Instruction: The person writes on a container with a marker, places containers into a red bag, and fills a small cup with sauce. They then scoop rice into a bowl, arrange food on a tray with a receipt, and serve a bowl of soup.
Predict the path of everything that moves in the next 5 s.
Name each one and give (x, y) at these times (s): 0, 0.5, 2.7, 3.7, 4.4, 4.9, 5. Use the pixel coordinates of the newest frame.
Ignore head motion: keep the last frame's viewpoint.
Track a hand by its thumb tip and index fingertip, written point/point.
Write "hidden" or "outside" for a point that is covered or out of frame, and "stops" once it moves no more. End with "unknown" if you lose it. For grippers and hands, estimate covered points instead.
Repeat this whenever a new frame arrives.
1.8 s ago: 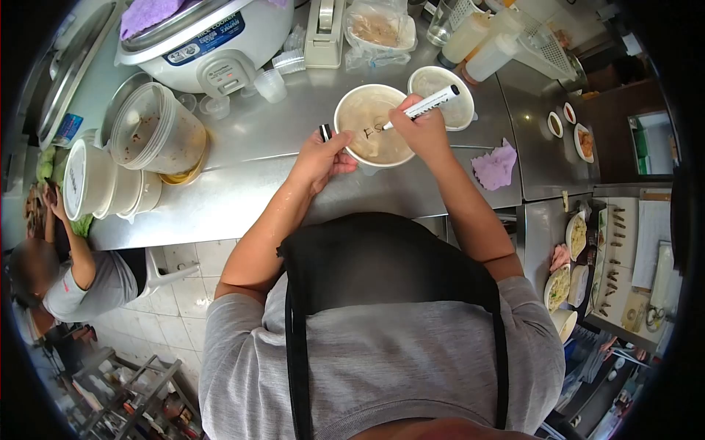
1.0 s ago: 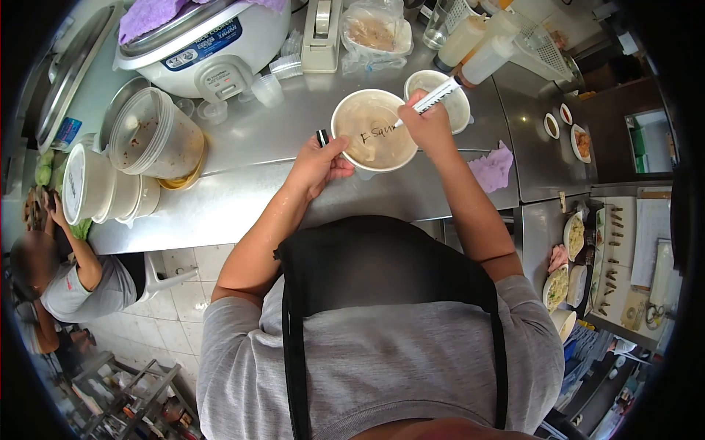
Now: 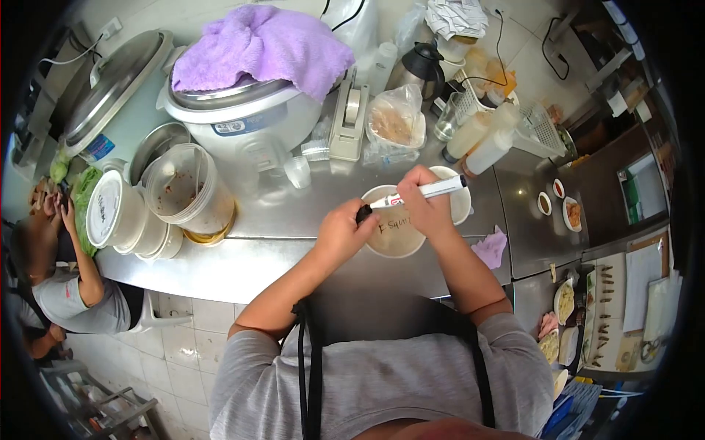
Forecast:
white marker pen: (416, 194) (401, 69) hidden hidden hidden hidden hidden
black marker cap: (363, 213) (368, 78) hidden hidden hidden hidden hidden
red tote bag: hidden hidden hidden (290, 228) (365, 280) (352, 310) (361, 310)
left hand: (377, 218)/(366, 216) (371, 182)/(336, 145) unknown
right hand: (390, 190)/(398, 195) (376, 72)/(384, 80) unknown

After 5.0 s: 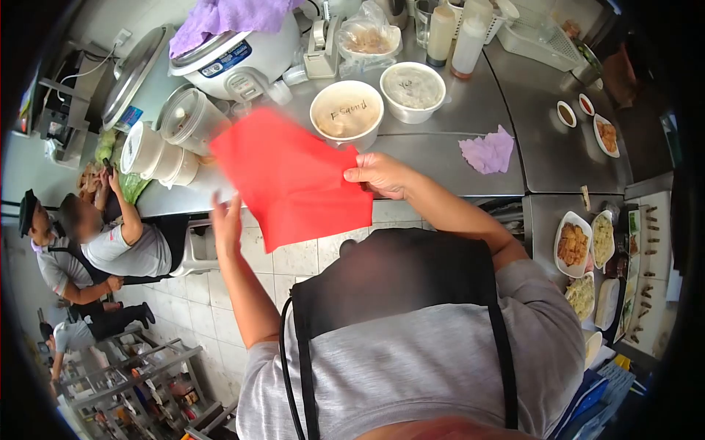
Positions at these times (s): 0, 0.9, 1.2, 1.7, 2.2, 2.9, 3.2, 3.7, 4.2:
large lidded paper tub with tan food: (347, 113) (347, 113) (347, 113) (344, 111) (216, 114) (292, 165) (306, 159) (302, 143) (298, 124)
red tote bag: (292, 181) (294, 164) (293, 185) (281, 169) (301, 194) (264, 145) (287, 135) (268, 148) (283, 148)
left hand: (234, 193)/(226, 190) (225, 200)/(205, 185) (242, 168)/(225, 139) (219, 142)/(219, 133) (228, 152)/(245, 144) (213, 131)/(228, 123) (221, 102)/(237, 101) (205, 135)/(218, 125) (201, 149)/(216, 140)
right hand: (343, 174)/(337, 176) (325, 121)/(319, 113) (287, 153)/(285, 151) (371, 120)/(373, 101) (270, 118)/(250, 102) (318, 154)/(310, 131) (317, 144)/(306, 129) (324, 121)/(305, 112) (326, 115)/(316, 111)

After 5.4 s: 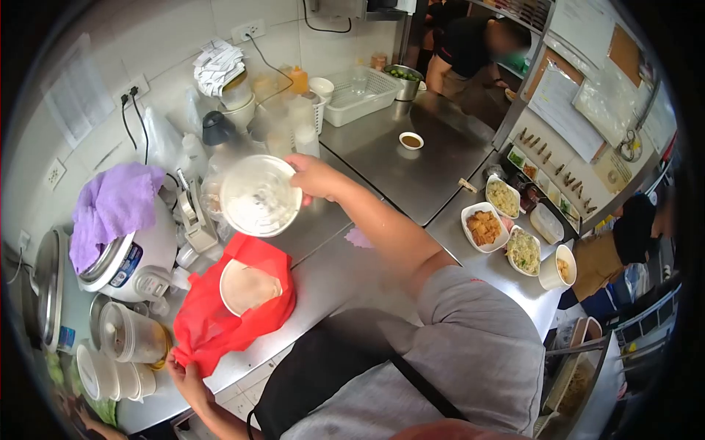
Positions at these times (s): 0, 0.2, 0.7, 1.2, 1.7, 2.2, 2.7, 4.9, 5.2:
large lidded paper tub with tan food: (250, 286) (250, 286) (250, 286) (250, 286) (241, 262) (228, 235) stops
smaller lidded white tub with pale food: (261, 196) (201, 277) (214, 344) (199, 340) (174, 334) hidden hidden hidden hidden
red tote bag: (231, 308) (240, 318) (250, 304) (226, 318) (232, 296) (235, 263) stops
left hand: (192, 363)/(177, 347) (185, 361)/(167, 344) (155, 370)/(143, 358) (113, 348)/(110, 333) (119, 324)/(119, 311) (146, 163)/(147, 164) (201, 131)/(203, 134) (195, 135)/(198, 143) (177, 114)/(179, 119)
right hand: (291, 186)/(277, 173) (226, 253)/(205, 240) (215, 312)/(208, 312) (244, 236)/(239, 227) (241, 203)/(237, 195) (262, 165)/(264, 160) (183, 101)/(181, 101) outside (272, 8)/(272, 5)

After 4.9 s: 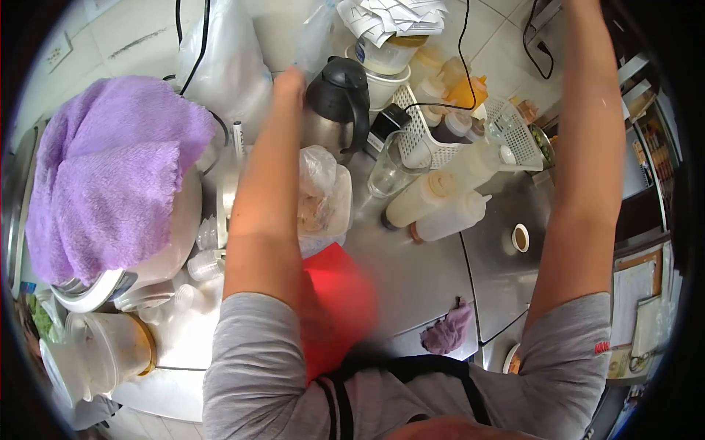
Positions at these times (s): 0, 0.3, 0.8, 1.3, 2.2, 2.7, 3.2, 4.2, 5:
small clear plastic bag: hidden hidden (568, 205) (579, 263) (227, 361) (194, 318) (202, 334) (199, 331) (438, 354)
left hand: (289, 67)/(286, 80) (291, 29)/(286, 39) (557, 212)/(540, 182) (582, 253)/(576, 254) (166, 367)/(159, 349) (162, 318)/(153, 313) (173, 342)/(173, 339) (161, 343)/(157, 333) (461, 371)/(458, 359)

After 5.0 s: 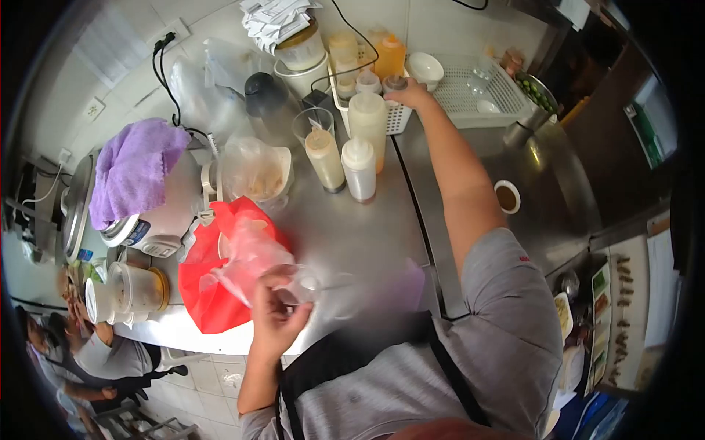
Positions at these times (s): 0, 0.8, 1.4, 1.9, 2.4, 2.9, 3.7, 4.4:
small clear plastic bag: (251, 262) (281, 231) (288, 267) (286, 261) (286, 257) (345, 266) (347, 266) (368, 287)
clear sauce cup with hinged lid: (295, 288) (338, 220) (321, 266) (326, 254) (327, 250) (350, 224) (347, 221) (364, 237)
squeeze bottle of brown sauce: (395, 87) (402, 117) (402, 208) (374, 193) (378, 189) (404, 145) (395, 87) (395, 87)
left hand: (305, 305)/(283, 281) (347, 238)/(314, 188) (330, 279)/(298, 241) (334, 269)/(303, 230) (336, 262)/(304, 223) (357, 240)/(326, 196) (355, 238)/(321, 192) (347, 227)/(355, 222)
right hand: (389, 97)/(408, 81) (403, 144)/(398, 94) (388, 225)/(404, 188) (367, 212)/(338, 209) (367, 203)/(346, 203) (406, 173)/(402, 126) (389, 228)/(381, 208) (355, 239)/(363, 224)

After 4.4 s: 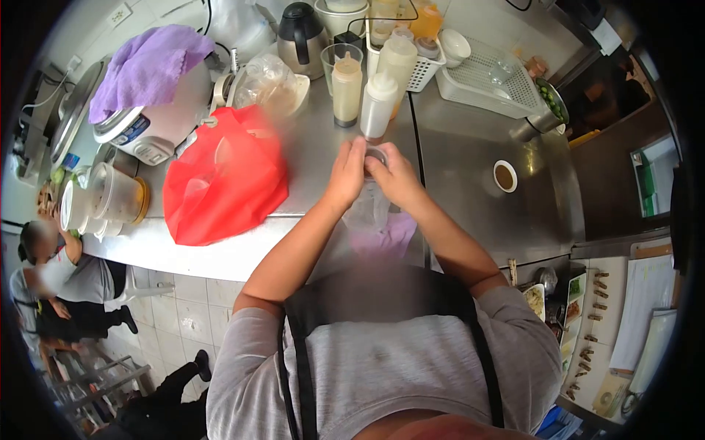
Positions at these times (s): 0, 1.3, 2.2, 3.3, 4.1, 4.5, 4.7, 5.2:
small clear plastic bag: (368, 211) (325, 159) (390, 156) (365, 158) (367, 160) (367, 160) (367, 160) (352, 171)
clear sauce cup with hinged lid: (374, 159) (360, 175) hidden hidden (353, 187) (353, 187) (353, 187) hidden
steel pot of green citrus: (543, 111) (543, 111) (543, 111) (549, 104) (548, 144) stops
left hand: (363, 143)/(369, 145) (358, 169)/(347, 159) (402, 180)/(392, 181) (348, 147)/(344, 138) (344, 134)/(336, 122) (354, 134)/(343, 125) (362, 138)/(351, 130) (339, 148)/(333, 152)
right hand: (366, 159)/(374, 150) (359, 163)/(356, 159) (372, 147)/(371, 141) (551, 110)/(555, 104) (549, 129)/(552, 128) (555, 117)/(558, 118) (568, 111)/(567, 112) (375, 120)/(377, 105)

